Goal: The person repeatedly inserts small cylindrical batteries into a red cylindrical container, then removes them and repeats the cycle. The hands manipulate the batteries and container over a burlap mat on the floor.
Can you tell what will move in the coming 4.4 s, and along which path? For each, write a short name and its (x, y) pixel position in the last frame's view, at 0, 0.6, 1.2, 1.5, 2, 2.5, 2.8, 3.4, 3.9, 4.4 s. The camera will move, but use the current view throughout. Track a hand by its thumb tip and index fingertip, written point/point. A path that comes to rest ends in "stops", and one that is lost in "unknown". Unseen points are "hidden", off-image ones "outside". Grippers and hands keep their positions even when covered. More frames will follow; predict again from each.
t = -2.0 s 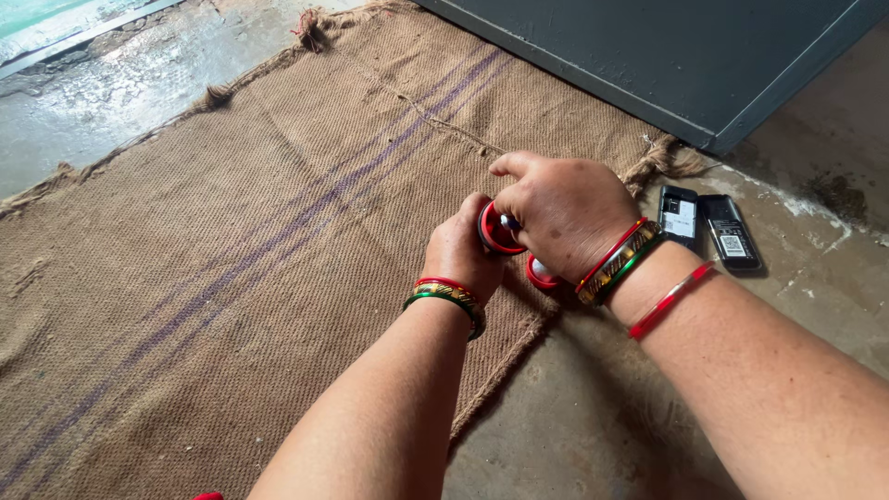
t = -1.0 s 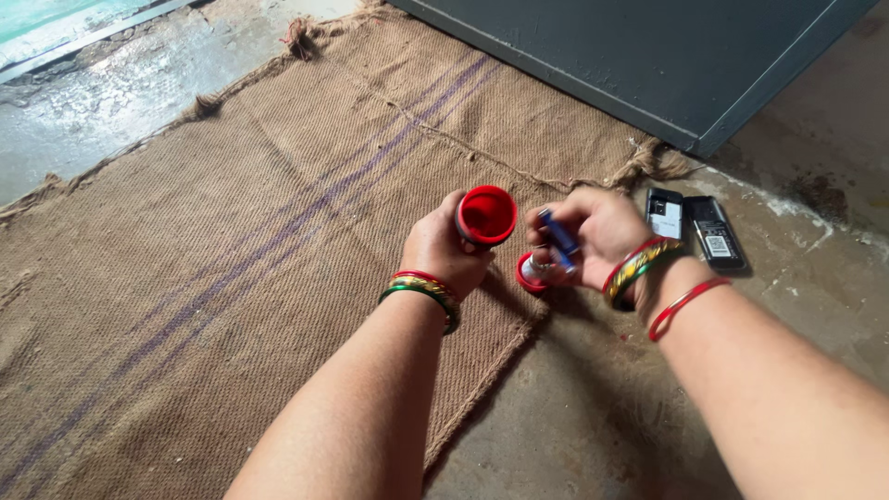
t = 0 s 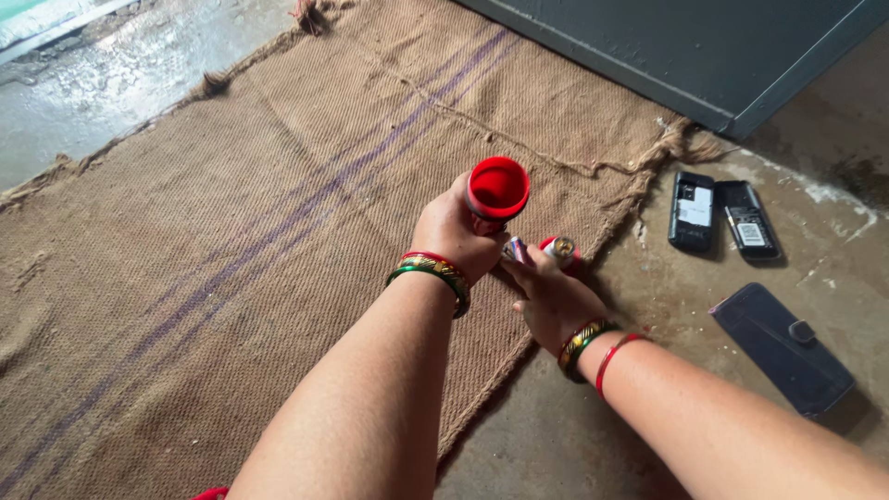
red flashlight body: (495, 194) (495, 191) (494, 197) (487, 204) (500, 214) (507, 224) (505, 233) (489, 227) (490, 222) (484, 219)
small blue battery: hidden hidden hidden (604, 245) (594, 224) (583, 196) (578, 165) hidden hidden hidden
small blue battery: (518, 253) (520, 281) (553, 249) (566, 235) (554, 233) (560, 171) (527, 220) hidden hidden hidden
left hand: (506, 235)/(493, 183) (506, 235)/(492, 178) (507, 239)/(489, 184) (506, 244)/(491, 188) (506, 246)/(499, 199) (511, 255)/(502, 210) (524, 242)/(508, 217) (519, 243)/(504, 208) (518, 238)/(503, 208) (506, 219)/(489, 193)
right hand: (516, 304)/(504, 253) (524, 297)/(519, 278) (535, 263)/(533, 240) (553, 245)/(565, 229) (546, 248)/(553, 217) (592, 146)/(571, 140) (536, 217)/(520, 197) (499, 225)/(505, 212) (503, 221)/(506, 206) (496, 217)/(493, 199)

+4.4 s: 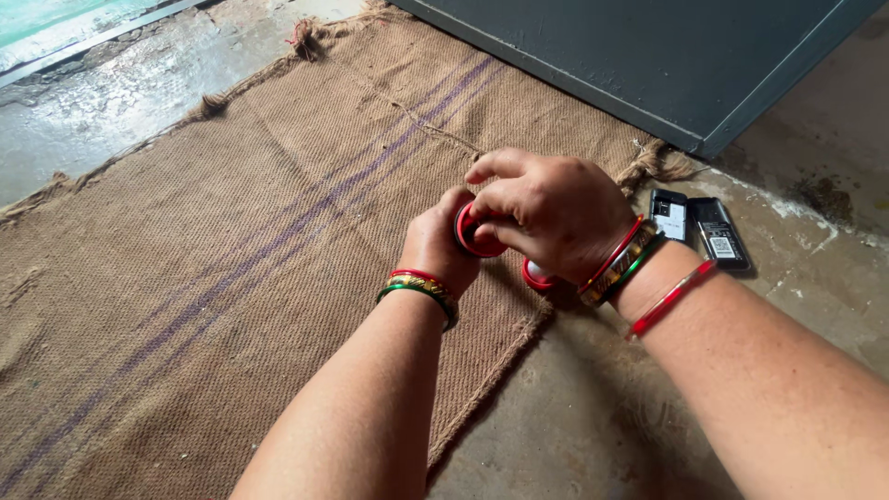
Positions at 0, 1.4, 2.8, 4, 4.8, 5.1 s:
red flashlight body: (472, 231) (485, 240) (490, 219) (488, 201) (497, 208) (501, 213)
left hand: (493, 231)/(477, 206) (503, 245)/(488, 218) (515, 247)/(500, 193) (512, 235)/(487, 191) (518, 243)/(490, 200) (520, 248)/(491, 201)
right hand: (483, 228)/(480, 211) (493, 237)/(495, 220) (502, 215)/(498, 206) (521, 169)/(517, 127) (527, 148)/(519, 145) (528, 154)/(516, 158)

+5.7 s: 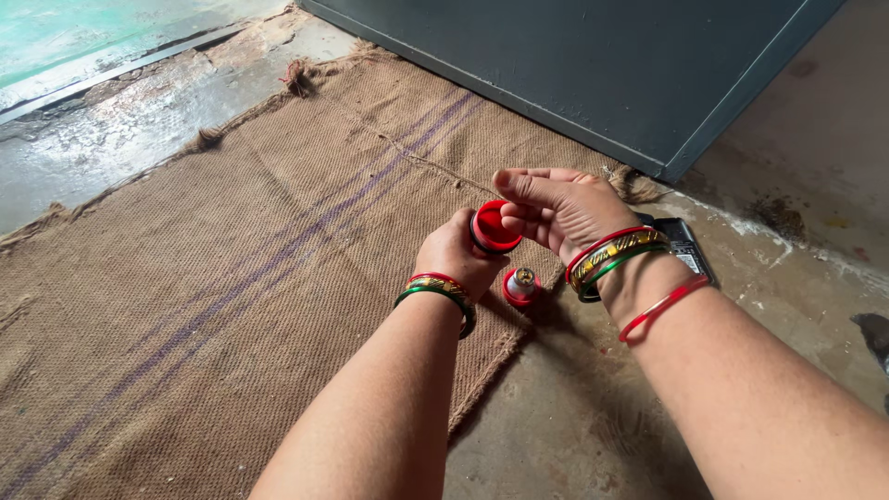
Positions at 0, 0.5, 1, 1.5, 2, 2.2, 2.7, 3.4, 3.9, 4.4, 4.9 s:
red flashlight body: (493, 229) (491, 228) (493, 228) (494, 230) (491, 229) (491, 229) (493, 228) (487, 229) (491, 232) (498, 238) (499, 250)
small blue battery: hidden (510, 194) (541, 185) (525, 201) (524, 189) (518, 183) (509, 182) (489, 211) (492, 217) (498, 223) (504, 231)
left hand: (508, 263)/(481, 222) (508, 262)/(482, 218) (507, 263)/(482, 219) (509, 264)/(484, 219) (509, 260)/(482, 219) (509, 262)/(484, 221) (509, 262)/(484, 218) (509, 257)/(486, 214) (508, 264)/(483, 221) (514, 259)/(494, 235) (511, 269)/(499, 230)
right hand: (508, 176)/(505, 179) (518, 170)/(510, 176) (548, 147)/(531, 175) (520, 164)/(512, 167) (520, 180)/(519, 166) (512, 185)/(514, 156) (507, 177)/(507, 159) (486, 212)/(470, 185) (493, 221)/(496, 210) (505, 236)/(512, 225) (509, 239)/(514, 219)

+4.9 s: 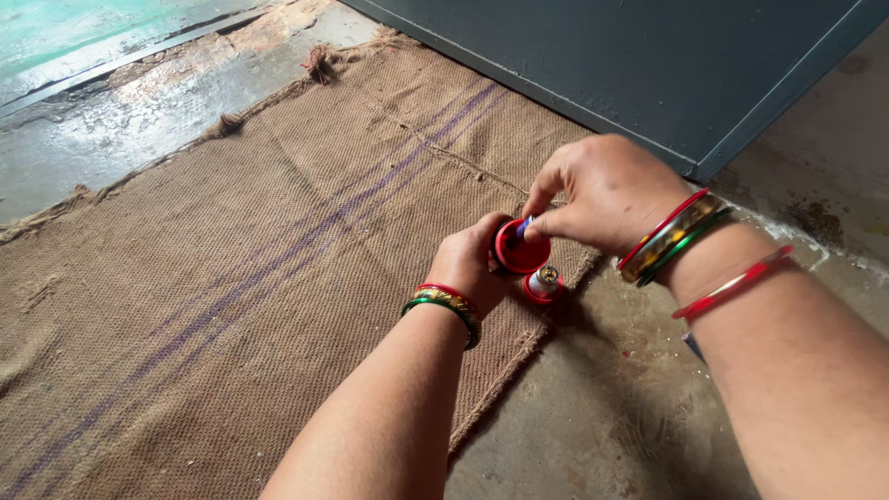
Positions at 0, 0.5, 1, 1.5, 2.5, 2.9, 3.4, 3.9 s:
red flashlight body: (517, 247) (504, 231) (501, 231) (509, 233) (506, 232) (488, 220) (503, 234) (502, 217)
red flashlight head with reflector: (543, 283) (543, 283) (543, 283) (543, 283) (543, 283) (543, 283) (550, 267) (553, 242)
left hand: (529, 267)/(517, 226) (506, 236)/(501, 204) (514, 238)/(501, 209) (534, 253)/(514, 214) (522, 248)/(505, 210) (512, 242)/(482, 204) (512, 253)/(509, 220) (515, 250)/(508, 219)
right hand: (528, 237)/(535, 217) (532, 229)/(529, 201) (519, 225)/(516, 220) (530, 222)/(522, 217) (523, 215)/(516, 212) (533, 237)/(534, 199) (540, 300)/(554, 233) (542, 271)/(551, 224)

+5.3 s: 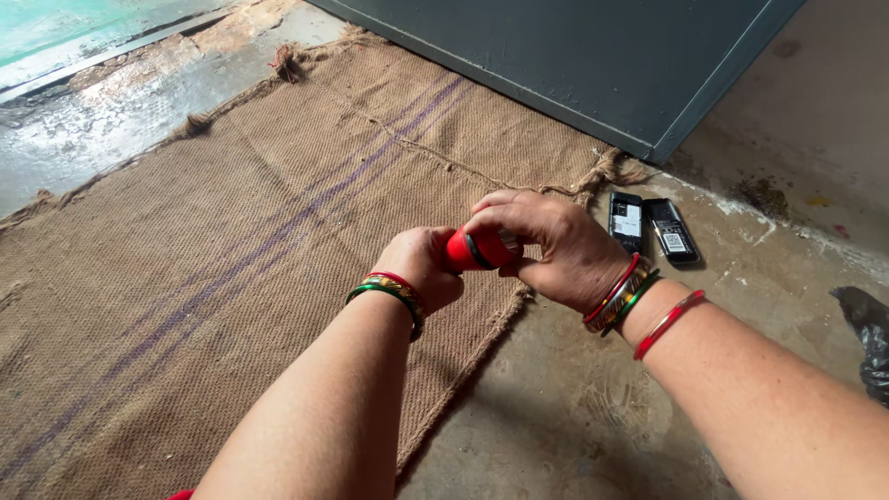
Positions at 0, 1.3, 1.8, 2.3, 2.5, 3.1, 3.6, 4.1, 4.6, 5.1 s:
red flashlight body: (460, 251) (450, 242) (442, 207) (443, 230) (441, 233) (430, 226) (442, 239) (487, 224) (463, 234) (465, 236)
red flashlight head with reflector: (506, 246) (509, 236) (514, 207) (505, 214) (507, 225) (507, 225) (503, 217) (533, 208) (506, 219) (509, 224)
left hand: (449, 282)/(467, 253) (454, 264)/(463, 239) (443, 226)/(451, 204) (454, 246)/(459, 220) (445, 245)/(449, 227) (441, 242)/(445, 224) (457, 255)/(462, 228) (494, 248)/(469, 235) (474, 261)/(455, 232) (473, 258)/(453, 233)
right hand: (505, 265)/(467, 230) (468, 262)/(474, 193) (489, 171)/(492, 202) (483, 219)/(479, 192) (496, 203)/(491, 185) (490, 191)/(485, 216) (489, 208)/(484, 192) (522, 173)/(513, 187) (508, 260)/(485, 192) (497, 261)/(480, 202)

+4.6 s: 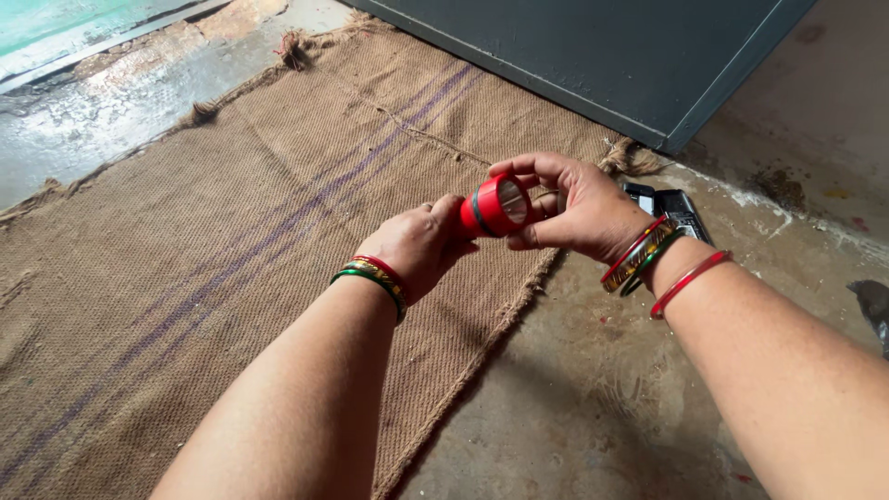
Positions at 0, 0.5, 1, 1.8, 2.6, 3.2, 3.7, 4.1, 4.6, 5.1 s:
red flashlight body: (468, 218) (469, 220) (492, 213) (447, 229) (439, 213) (432, 200) (440, 205) (441, 208) (436, 214) (466, 210)
red flashlight head with reflector: (511, 201) (514, 206) (528, 196) (500, 206) (490, 190) (491, 183) (497, 193) (499, 190) (495, 203) (522, 252)
left hand: (479, 244)/(460, 215) (478, 242)/(458, 217) (497, 239)/(479, 205) (460, 242)/(467, 219) (449, 228)/(452, 203) (451, 217)/(452, 189) (457, 222)/(455, 198) (447, 224)/(456, 203) (443, 232)/(447, 200) (471, 227)/(461, 191)
right hand: (514, 243)/(491, 175) (502, 244)/(486, 185) (508, 176)/(526, 204) (477, 215)/(487, 150) (463, 227)/(445, 164) (475, 215)/(460, 164) (456, 237)/(460, 150) (485, 194)/(484, 187) (498, 218)/(453, 197) (522, 225)/(515, 222)

